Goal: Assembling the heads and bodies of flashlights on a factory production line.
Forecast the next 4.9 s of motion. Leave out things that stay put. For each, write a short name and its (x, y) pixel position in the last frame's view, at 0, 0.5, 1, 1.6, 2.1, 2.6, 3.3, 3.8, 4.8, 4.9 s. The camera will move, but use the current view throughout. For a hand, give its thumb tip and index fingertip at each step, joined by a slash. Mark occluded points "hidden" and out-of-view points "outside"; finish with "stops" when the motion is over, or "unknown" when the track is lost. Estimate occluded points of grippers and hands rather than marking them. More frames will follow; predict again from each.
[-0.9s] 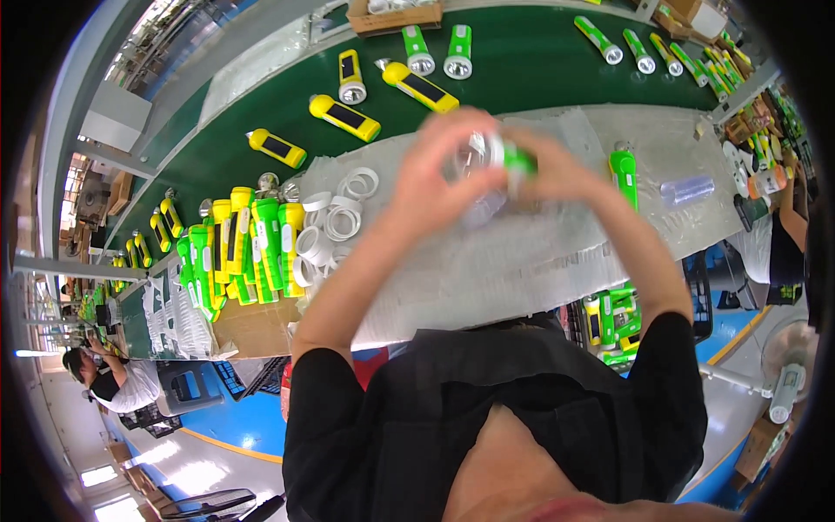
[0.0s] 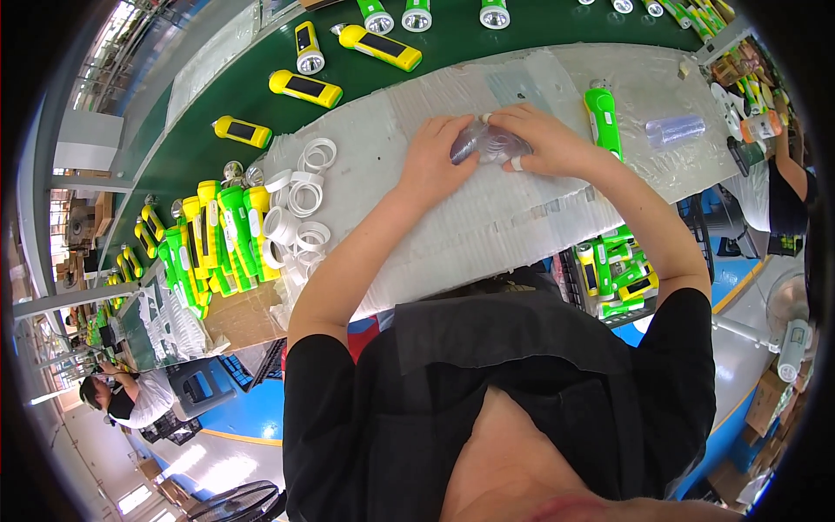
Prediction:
stack of clear plastic lenses: (488, 144) (501, 144) (490, 145) (476, 152) (468, 156) (452, 163) (488, 140) (484, 146) (470, 167) (470, 167)
yellow flashlight with solar panel: (380, 47) (380, 47) (380, 47) (380, 47) (380, 47) (380, 47) (380, 47) (472, 93) (449, 304) (458, 304)
left hand: (476, 154)/(470, 115) (498, 166)/(489, 115) (492, 165)/(491, 127) (487, 166)/(488, 128) (479, 161)/(477, 134) (457, 183)/(445, 138) (436, 39)/(416, 22) (485, 131)/(489, 111) (450, 264)/(464, 209) (469, 271)/(480, 205)
right hand: (512, 163)/(488, 114) (529, 158)/(513, 105) (515, 152)/(502, 106) (495, 142)/(491, 107) (491, 136)/(484, 115) (475, 148)/(468, 124) (521, 126)/(527, 97) (504, 102)/(493, 97) (439, 251)/(427, 217) (447, 242)/(439, 204)

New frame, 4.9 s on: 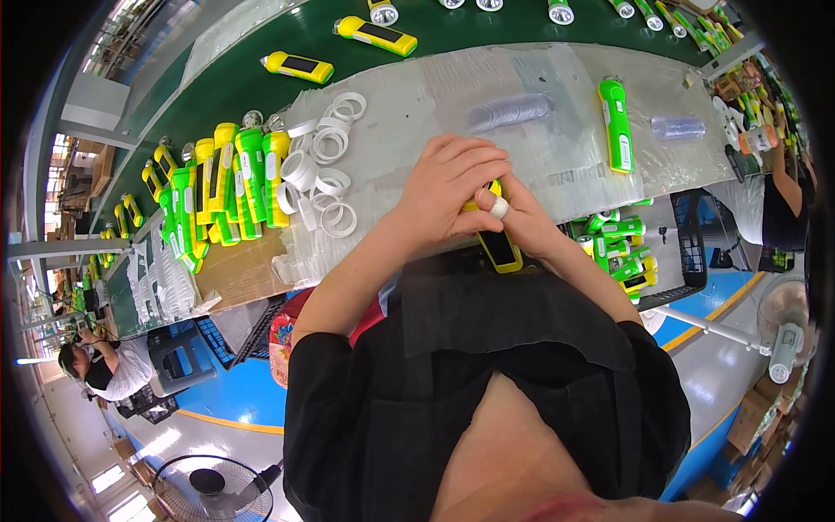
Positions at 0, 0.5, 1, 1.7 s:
yellow flashlight with solar panel: (494, 232) (525, 202) (497, 214) (476, 147)
left hand: (500, 210)/(508, 158) (480, 133)/(469, 99) (472, 177)/(489, 149) (320, 113)/(320, 109)
right hand: (475, 189)/(466, 159) (523, 150)/(505, 140) (475, 172)/(460, 155) (467, 118)/(457, 94)

